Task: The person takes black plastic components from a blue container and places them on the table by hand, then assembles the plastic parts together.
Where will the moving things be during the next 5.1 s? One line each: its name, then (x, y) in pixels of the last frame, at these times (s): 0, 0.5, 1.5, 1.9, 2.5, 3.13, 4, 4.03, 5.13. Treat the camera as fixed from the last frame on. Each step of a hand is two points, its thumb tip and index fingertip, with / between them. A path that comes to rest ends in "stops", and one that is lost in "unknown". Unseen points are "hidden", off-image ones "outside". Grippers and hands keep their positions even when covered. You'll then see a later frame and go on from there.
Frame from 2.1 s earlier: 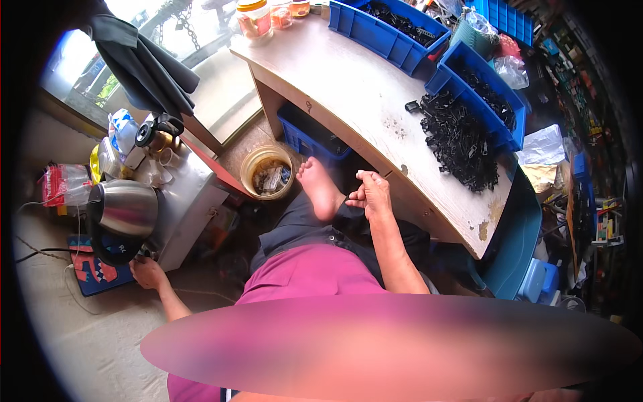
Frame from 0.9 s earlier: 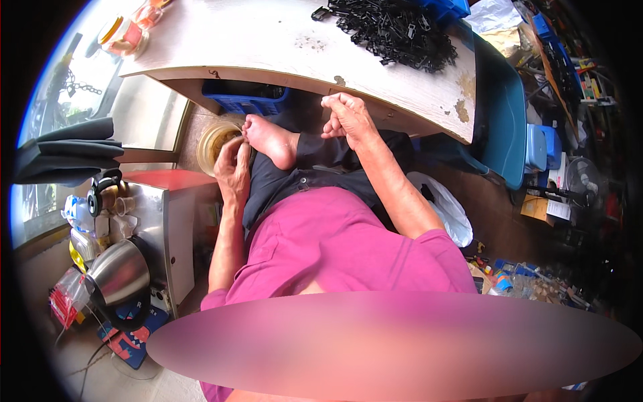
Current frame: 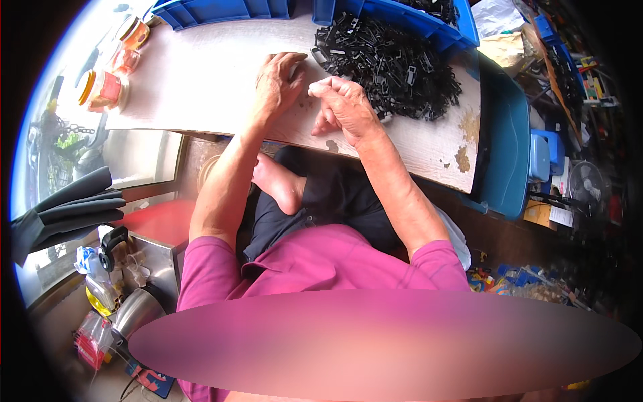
small black plastic clip: (295, 70) (281, 51) hidden hidden hidden hidden hidden hidden hidden
left hand: (303, 69)/(304, 56) (273, 64)/(277, 53) outside outside outside outside outside outside (253, 42)/(242, 10)
right hand: (314, 89)/(311, 95) (276, 58)/(277, 69) (282, 61)/(286, 73) stops

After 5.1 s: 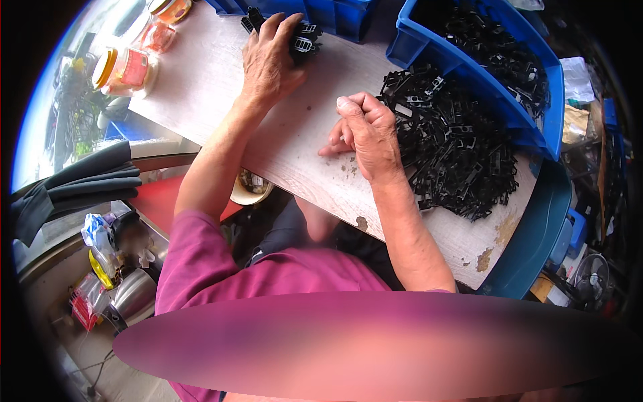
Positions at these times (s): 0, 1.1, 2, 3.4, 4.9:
left hand: (308, 56)/(301, 13) outside outside outside outside
right hand: (340, 102)/(339, 114) (344, 103)/(343, 117) (355, 101)/(351, 114) stops

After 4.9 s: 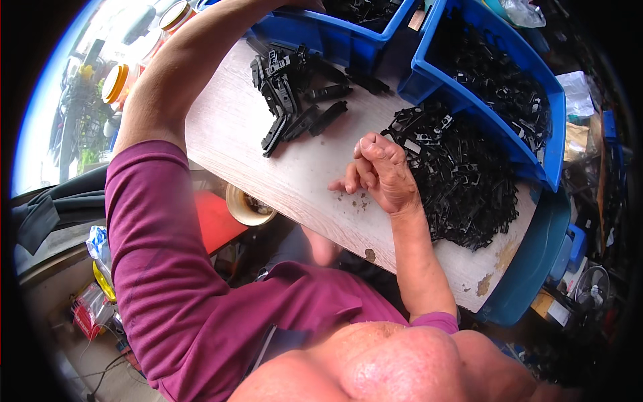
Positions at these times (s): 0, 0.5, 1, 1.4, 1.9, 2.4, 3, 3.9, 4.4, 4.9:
handful of long black plastic parts: hidden hidden hidden hidden hidden hidden (224, 17) (286, 78) stops
left hand: (334, 24)/outside (332, 29)/outside (331, 22)/outside (331, 14)/outside outside outside (254, 11)/outside (321, 5)/outside (353, 35)/outside (344, 21)/(358, 0)

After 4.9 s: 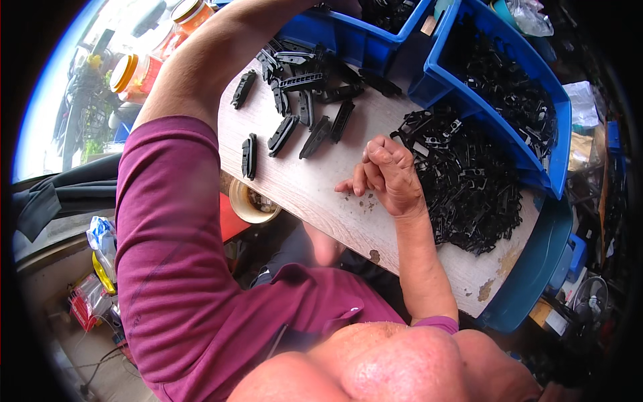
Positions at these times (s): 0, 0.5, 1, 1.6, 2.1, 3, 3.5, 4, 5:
handful of long black plastic parts: hidden hidden hidden (245, 37) (261, 64) hidden hidden hidden hidden
left hand: (353, 21)/(366, 1) (348, 16)/(354, 5) (358, 2)/outside (263, 33)/(252, 16) (248, 75)/(229, 49) (307, 62)/(295, 19) (396, 27)/outside (389, 24)/(392, 7) (373, 11)/(387, 4)

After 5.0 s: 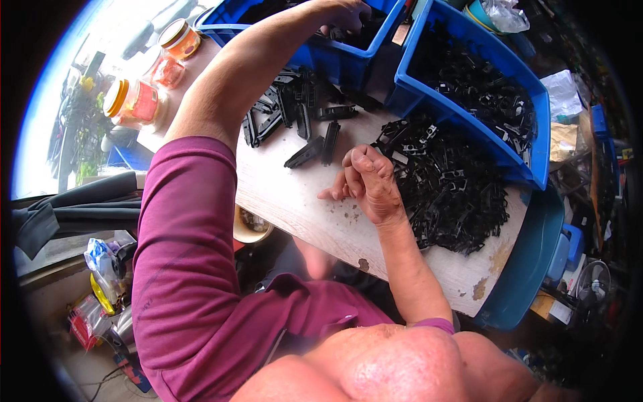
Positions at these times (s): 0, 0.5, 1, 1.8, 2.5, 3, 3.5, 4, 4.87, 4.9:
handful of long black plastic parts: (347, 28) (316, 38) (270, 59) (258, 87) (258, 87) (258, 87) (258, 87) (258, 87) hidden hidden
left hand: (352, 28)/(365, 20) (349, 1)/outside (282, 59)/(284, 41) (281, 14)/outside (298, 36)/(308, 11) (299, 33)/(312, 15) (302, 22)/(309, 19) outside (234, 50)/(232, 43) (229, 49)/(230, 40)

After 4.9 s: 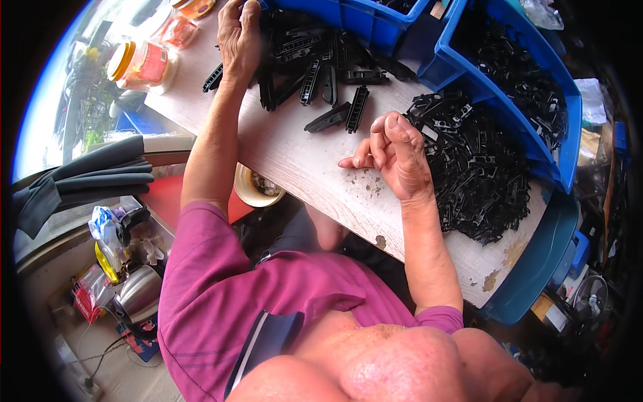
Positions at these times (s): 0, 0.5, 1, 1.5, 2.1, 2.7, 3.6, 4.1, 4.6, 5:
left hand: (247, 4)/outside outside outside outside outside outside outside outside (275, 9)/(259, 3) (267, 7)/outside

